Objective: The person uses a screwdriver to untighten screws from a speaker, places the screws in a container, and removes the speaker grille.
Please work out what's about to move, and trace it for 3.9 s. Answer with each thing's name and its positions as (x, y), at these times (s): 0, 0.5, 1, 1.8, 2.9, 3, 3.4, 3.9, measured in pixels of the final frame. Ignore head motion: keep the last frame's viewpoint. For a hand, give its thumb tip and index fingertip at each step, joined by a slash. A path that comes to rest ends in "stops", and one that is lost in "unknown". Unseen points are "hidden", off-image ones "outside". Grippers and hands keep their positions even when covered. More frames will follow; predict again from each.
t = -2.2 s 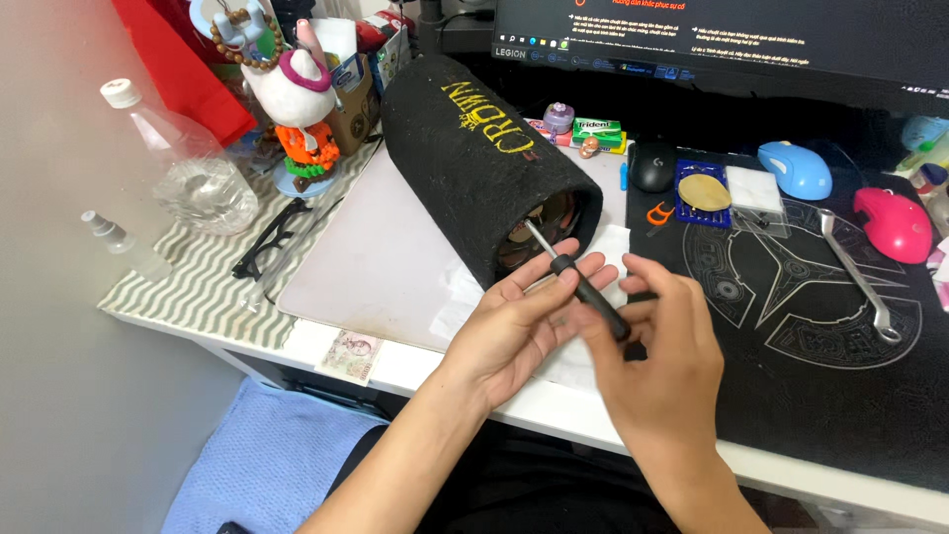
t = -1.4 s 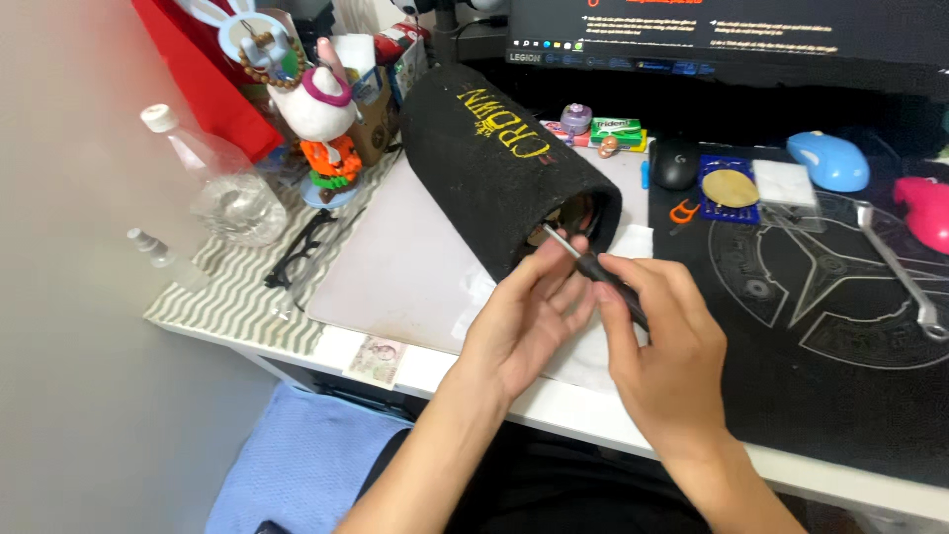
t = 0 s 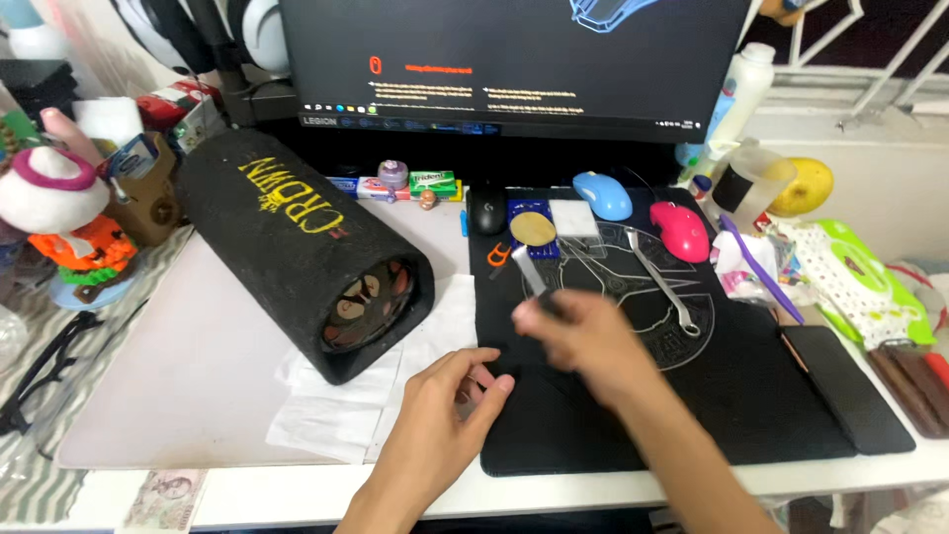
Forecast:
black-handled screwdriver: (546, 298) (601, 210) (457, 335) (435, 335) (436, 321) stops
left hand: (505, 382)/(504, 363) (284, 339)/(299, 340) (295, 157)/(307, 174) (332, 174)/(339, 190) (340, 179)/(343, 189) stops
right hand: (519, 308)/(528, 326) (572, 223)/(582, 229) (454, 346)/(447, 328) (432, 344)/(426, 319) (432, 328)/(431, 336) (441, 338)/(437, 329) (429, 316)/(419, 329) (437, 333)/(430, 317)

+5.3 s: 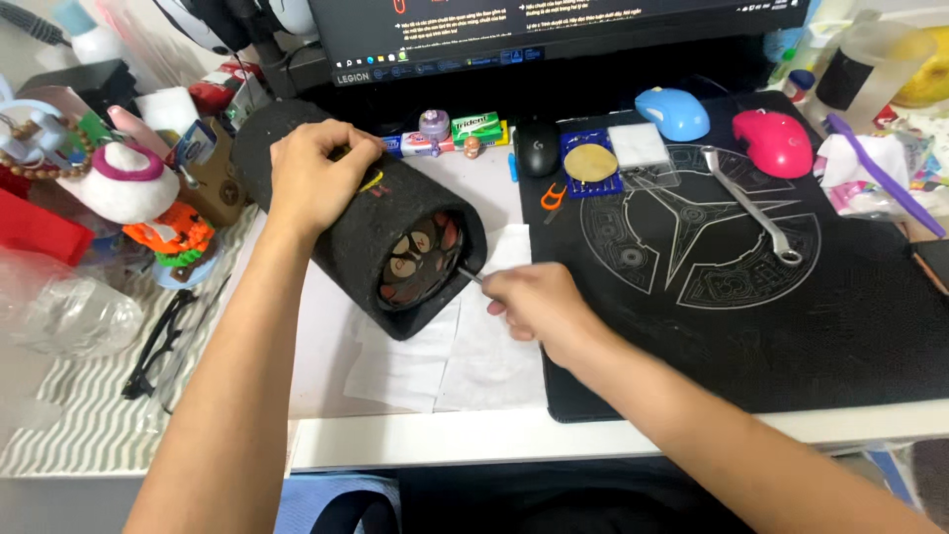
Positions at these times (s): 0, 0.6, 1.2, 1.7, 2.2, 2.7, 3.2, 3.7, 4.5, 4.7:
black-handled screwdriver: (494, 288) (494, 284) (493, 282) (495, 287) (499, 283) (506, 284) (505, 277) (501, 271) stops
left hand: (377, 144)/(380, 161) (378, 144)/(382, 159) (371, 142)/(376, 165) (372, 144)/(379, 165) (373, 146)/(379, 164) (454, 355)/(453, 339) (546, 420)/(532, 386) (584, 396)/(533, 361) (598, 352)/(559, 329) (590, 355)/(564, 348)
right hand: (486, 283)/(488, 280) (487, 290)/(486, 274) (486, 280)/(484, 260) (506, 304)/(483, 284) (504, 301)/(492, 283) (503, 301)/(513, 279) (497, 292)/(497, 266) (498, 287)/(495, 267) stops

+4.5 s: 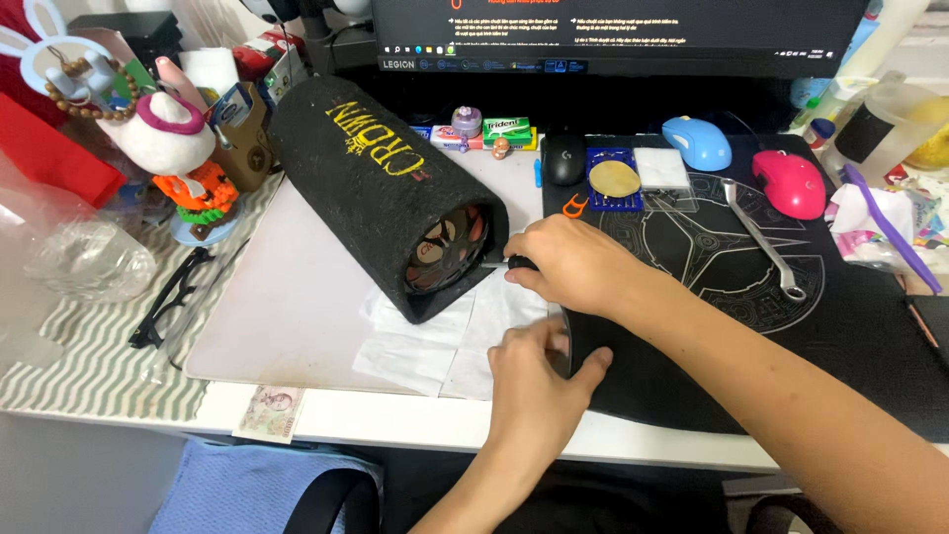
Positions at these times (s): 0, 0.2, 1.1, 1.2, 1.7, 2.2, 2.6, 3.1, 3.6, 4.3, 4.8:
black-handled screwdriver: (517, 263) (518, 261) (520, 265) (522, 263) (512, 283) (514, 288) (517, 288) (521, 294) stops
left hand: (607, 351)/(570, 327) (599, 353)/(574, 344) (562, 356)/(537, 366) (527, 346)/(509, 353) (336, 194)/(365, 166) (366, 201)/(398, 185) (361, 205)/(391, 188) (501, 291)/(505, 330) (514, 272)/(492, 315) (446, 429)/(451, 387) (500, 328)/(508, 319)
right hand: (513, 277)/(515, 261) (513, 276)/(517, 262) (521, 274)/(508, 256) (520, 273)/(511, 257) (519, 284)/(514, 285) (513, 288)/(514, 275) (513, 287)/(514, 268) (518, 303)/(518, 287) (528, 313)/(535, 301) (535, 307)/(525, 285) (530, 309)/(512, 287)

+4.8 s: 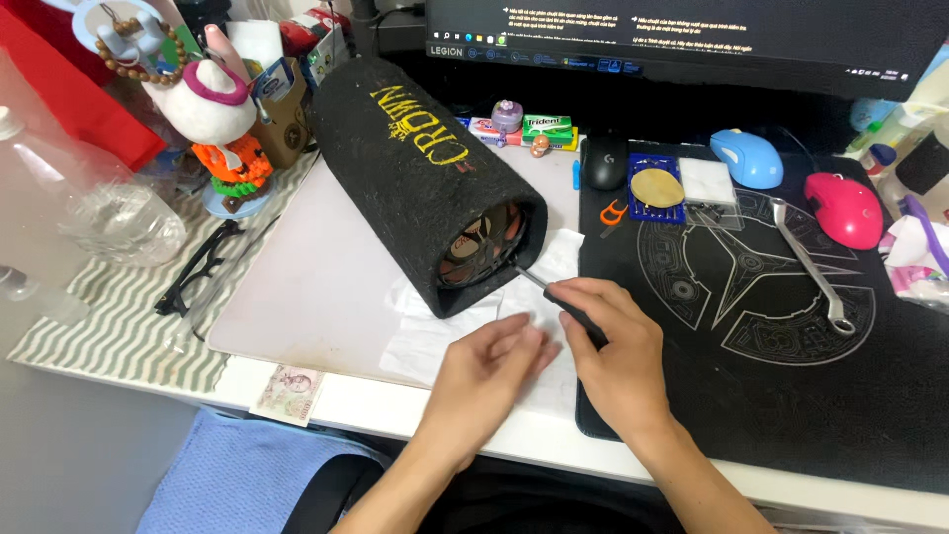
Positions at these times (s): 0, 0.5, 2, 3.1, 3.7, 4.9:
black-handled screwdriver: (560, 300) (558, 294) (771, 299) (478, 324) stops
left hand: (536, 329)/(543, 321) (537, 292)/(541, 288) (694, 198)/(698, 195) (439, 85)/(455, 89) (463, 116)/(478, 130) (453, 109)/(477, 132)
right hand: (568, 312)/(551, 288) (563, 300)/(562, 286) (793, 311)/(785, 297) (488, 352)/(481, 315) (486, 350)/(483, 312) (468, 302)/(448, 305)

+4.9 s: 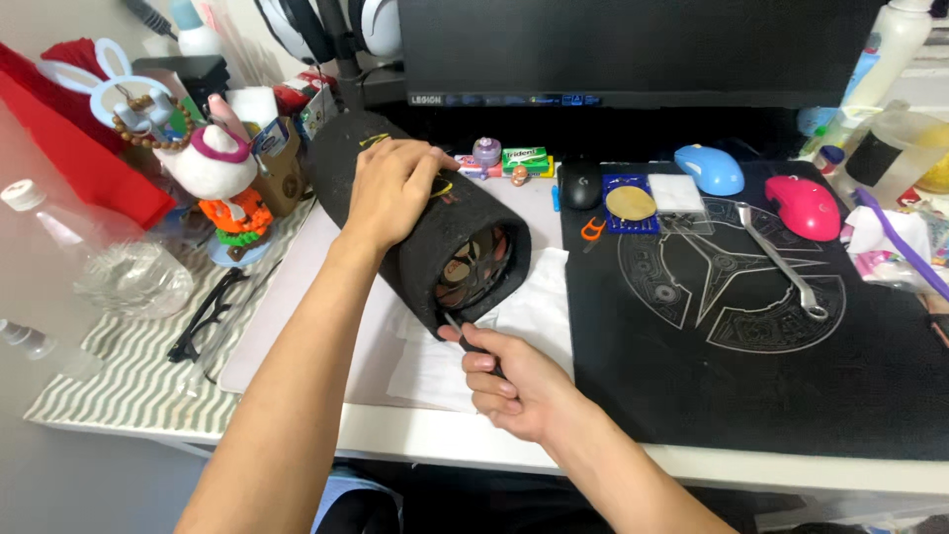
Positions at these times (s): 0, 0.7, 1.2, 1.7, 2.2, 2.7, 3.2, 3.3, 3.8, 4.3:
right hand: (464, 327)/(445, 333) (470, 327)/(459, 341) (462, 355)/(464, 332) (484, 329)/(447, 337) (461, 358)/(470, 330) (461, 341)/(452, 351) (469, 341)/(459, 344) (474, 337)/(448, 347) (463, 349)/(468, 317) (474, 365)/(468, 336)

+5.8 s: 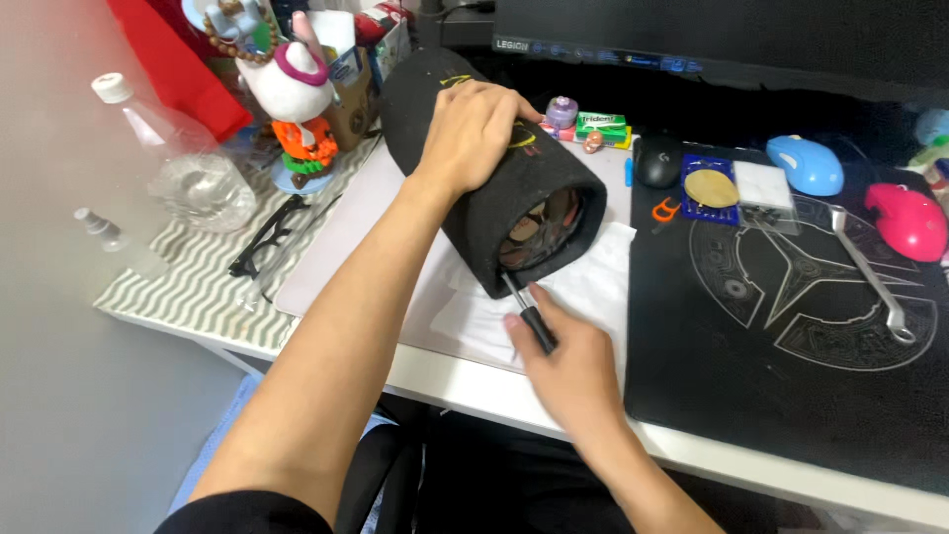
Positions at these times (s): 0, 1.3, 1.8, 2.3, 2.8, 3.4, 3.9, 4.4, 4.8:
black-handled screwdriver: (534, 320) (536, 320) (542, 319) (550, 317) (555, 317) (508, 289) (627, 303) (797, 217) (778, 234)
right hand: (518, 315)/(527, 285) (533, 307)/(526, 299) (527, 320)/(535, 302) (534, 322)/(547, 291) (546, 327)/(543, 305) (508, 294)/(507, 283) (610, 292)/(618, 287) (774, 219)/(780, 223) (757, 248)/(765, 229)

